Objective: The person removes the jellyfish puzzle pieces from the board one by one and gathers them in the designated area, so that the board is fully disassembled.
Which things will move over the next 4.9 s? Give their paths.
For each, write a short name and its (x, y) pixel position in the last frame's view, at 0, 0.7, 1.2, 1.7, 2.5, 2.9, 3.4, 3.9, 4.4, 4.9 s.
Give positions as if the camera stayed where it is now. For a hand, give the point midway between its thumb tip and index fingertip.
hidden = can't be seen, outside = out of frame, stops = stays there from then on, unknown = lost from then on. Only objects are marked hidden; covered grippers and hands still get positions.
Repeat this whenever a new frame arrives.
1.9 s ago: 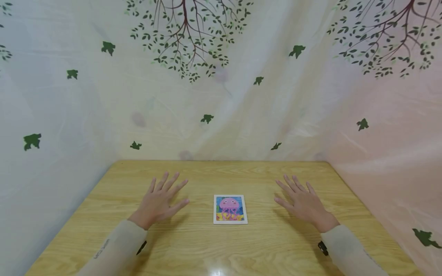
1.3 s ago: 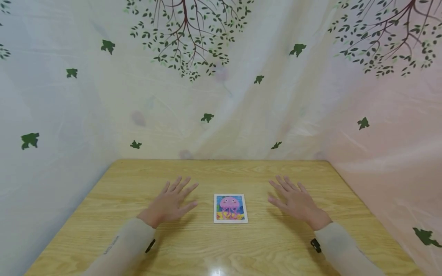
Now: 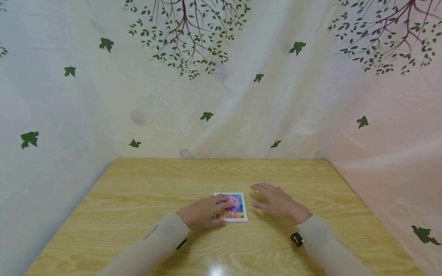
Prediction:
blue and pink corner puzzle piece: (238, 199) (238, 199) (237, 198) (238, 198) (238, 197) (237, 196) (251, 191) (274, 189) (290, 191) (297, 193)
right hand: (252, 194) (244, 197) (241, 200) (240, 201) (240, 198) (240, 196) (252, 192) (274, 189) (290, 191) (298, 194)

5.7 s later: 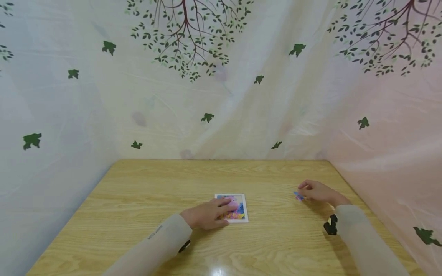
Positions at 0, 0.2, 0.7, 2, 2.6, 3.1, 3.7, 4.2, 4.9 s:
pink puzzle piece with jellyfish eyes: (231, 199) (231, 199) (231, 199) (231, 199) (229, 199) (229, 199) (229, 198) (229, 198) (249, 192)
right hand: (299, 191) (294, 189) (281, 189) (237, 198) (233, 200) (233, 199) (233, 198) (230, 196) (250, 192)

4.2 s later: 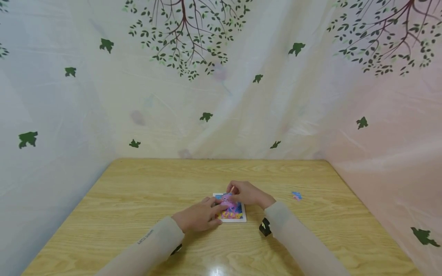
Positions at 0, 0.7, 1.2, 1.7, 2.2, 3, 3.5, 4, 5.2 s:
pink puzzle piece with jellyfish eyes: (227, 198) (248, 192) (269, 191) (282, 193) (283, 193) hidden hidden (285, 194) (285, 194)
right hand: (229, 196) (249, 192) (270, 191) (283, 193) (283, 193) (267, 190) (247, 193) (231, 196) (222, 199)

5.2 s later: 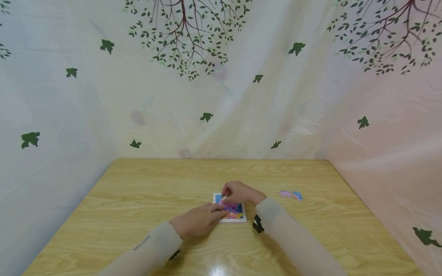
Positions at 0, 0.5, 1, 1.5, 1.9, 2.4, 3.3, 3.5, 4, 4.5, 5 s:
blue corner puzzle piece with pink tab: (220, 199) (220, 197) (223, 194) (246, 190) (265, 192) (272, 193) stops
right hand: (223, 199) (222, 198) (223, 192) (246, 187) (264, 190) (270, 190) (271, 189) (268, 188) (253, 195) (242, 203) (240, 206)

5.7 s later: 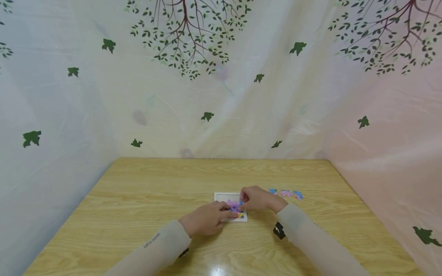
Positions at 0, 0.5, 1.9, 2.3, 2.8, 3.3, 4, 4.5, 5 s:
pink and dark blue edge puzzle piece: (238, 205) (237, 205) (287, 197) (298, 202) (299, 202) stops
right hand: (241, 205) (240, 205) (289, 197) (298, 202) (301, 203) (300, 201) (278, 193) (253, 197) (237, 201)

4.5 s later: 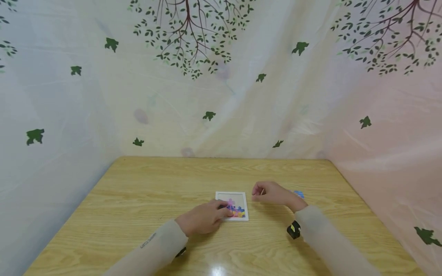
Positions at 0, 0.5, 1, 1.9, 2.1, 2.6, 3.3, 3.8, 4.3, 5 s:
pink and purple tentacle puzzle piece: (231, 205) (231, 205) (231, 205) (229, 203) (229, 203) (235, 200) (270, 197) (288, 199) stops
right hand: (254, 197) (238, 201) (233, 203) (231, 203) (230, 201) (234, 197) (269, 194) (287, 196) stops

